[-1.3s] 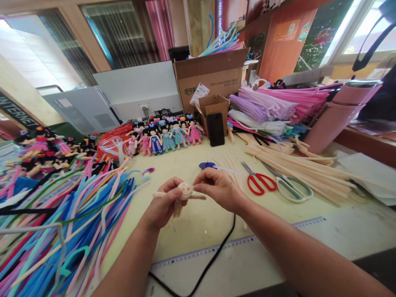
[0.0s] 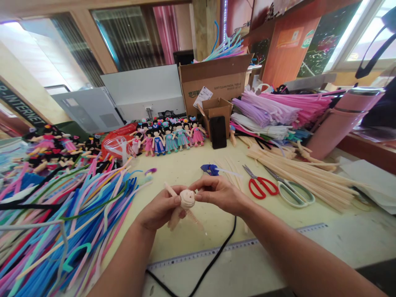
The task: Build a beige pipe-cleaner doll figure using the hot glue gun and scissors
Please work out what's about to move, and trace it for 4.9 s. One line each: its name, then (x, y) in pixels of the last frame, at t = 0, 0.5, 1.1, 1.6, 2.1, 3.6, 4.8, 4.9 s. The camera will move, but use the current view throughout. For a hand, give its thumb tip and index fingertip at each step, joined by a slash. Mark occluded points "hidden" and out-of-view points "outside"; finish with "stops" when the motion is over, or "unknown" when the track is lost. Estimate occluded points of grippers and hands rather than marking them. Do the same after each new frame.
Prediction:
beige pipe-cleaner doll: (186, 200) (188, 190) (185, 192) (185, 189) (178, 184) (170, 188) stops
left hand: (184, 198)/(189, 197) (187, 182)/(188, 194) (189, 184)/(181, 191) (191, 185)/(187, 188) (182, 181)/(176, 184) (169, 181)/(172, 186) stops
right hand: (190, 198)/(188, 194) (192, 188)/(191, 189) (190, 190)/(198, 188) (188, 188)/(199, 192) (194, 187)/(198, 192) (202, 178)/(205, 194) (202, 179)/(209, 195) (203, 179)/(209, 195)

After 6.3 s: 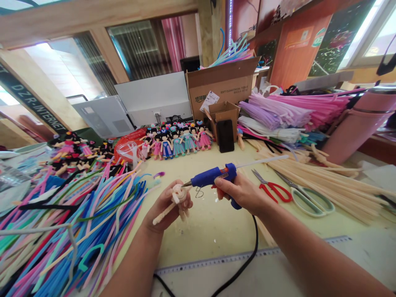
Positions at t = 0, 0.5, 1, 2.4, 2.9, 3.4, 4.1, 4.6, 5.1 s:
beige pipe-cleaner doll: (178, 195) (178, 195) (175, 193) (189, 192) (191, 195) (194, 198) (190, 195) (198, 187) (195, 190)
left hand: (179, 190)/(183, 190) (179, 190)/(182, 192) (175, 186)/(179, 192) (195, 191)/(187, 190) (196, 193)/(189, 192) (192, 194)/(196, 196) (186, 185)/(197, 207) (198, 195)/(202, 189) (194, 183)/(196, 197)
right hand: (212, 181)/(219, 198) (212, 182)/(220, 198) (216, 177)/(220, 189) (201, 198)/(204, 202) (203, 195)/(206, 199) (203, 196)/(205, 199) (199, 193)/(204, 194) (205, 187)/(210, 189) (205, 192)/(208, 201)

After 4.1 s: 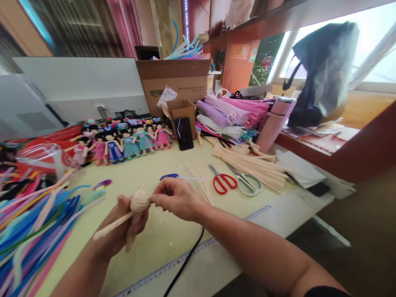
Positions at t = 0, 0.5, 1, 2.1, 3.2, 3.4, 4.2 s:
beige pipe-cleaner doll: (139, 205) (150, 193) (145, 197) (141, 203) (141, 208) (141, 207) (145, 201)
left hand: (131, 195)/(149, 216) (147, 203)/(155, 195) (141, 190)/(148, 205) (138, 193)/(149, 206) (143, 202)/(144, 207) (146, 202)/(143, 206) (151, 200)/(144, 201)
right hand: (150, 200)/(156, 200) (157, 192)/(163, 193) (158, 198)/(160, 207) (151, 206)/(152, 217) (151, 202)/(158, 204) (152, 201)/(157, 203) (156, 196)/(157, 200)

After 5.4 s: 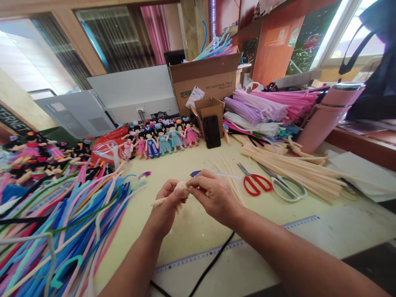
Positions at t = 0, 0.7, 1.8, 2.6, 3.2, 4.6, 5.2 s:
beige pipe-cleaner doll: (180, 190) (162, 185) (148, 185) (153, 185) (153, 185) (159, 185) (160, 186)
red-handled scissors: hidden (247, 179) (190, 202) (189, 208) stops
left hand: (184, 187)/(182, 191) (162, 183)/(165, 188) (151, 183)/(148, 183) (155, 185)/(153, 183) (155, 185)/(153, 183) (164, 182)/(162, 187) (167, 184)/(163, 187)
right hand: (190, 188)/(184, 190) (249, 186)/(246, 188) (182, 213)/(171, 185) (181, 217)/(169, 189) (182, 215)/(169, 188) (188, 207)/(173, 185) (188, 206)/(174, 187)

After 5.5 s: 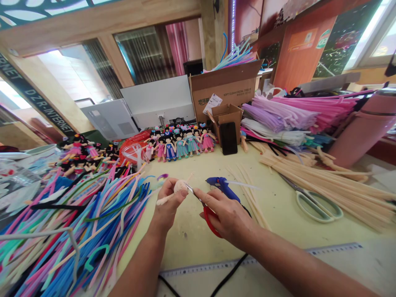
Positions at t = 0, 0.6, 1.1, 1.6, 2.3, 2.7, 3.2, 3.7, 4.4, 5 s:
right hand: (205, 211)/(192, 191) (204, 212)/(192, 191) (205, 212)/(192, 191) (199, 218)/(191, 193) (205, 211)/(190, 189) (210, 207)/(191, 190) (203, 210)/(193, 187) (202, 212)/(191, 190) (205, 217)/(191, 194) (207, 219)/(192, 197)

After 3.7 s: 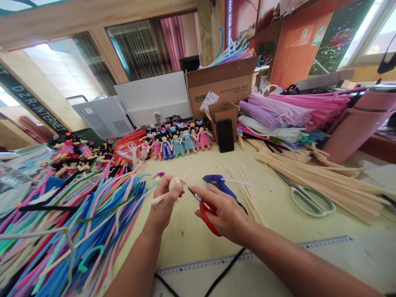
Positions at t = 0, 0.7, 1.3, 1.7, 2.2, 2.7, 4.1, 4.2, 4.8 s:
red-handled scissors: (204, 208) (208, 209) (209, 210) (209, 209) (209, 210) (209, 210) stops
left hand: (181, 185)/(177, 187) (182, 189)/(178, 188) (182, 192)/(179, 190) (182, 192)/(178, 190) (181, 192)/(178, 190) (183, 193)/(180, 191) (182, 194)/(179, 187) (182, 195)/(179, 189) (189, 198)/(182, 187)
right hand: (199, 210)/(187, 188) (201, 215)/(187, 193) (204, 217)/(189, 195) (203, 219)/(188, 196) (202, 219)/(188, 197) (201, 219)/(188, 197) (205, 218)/(189, 196) stops

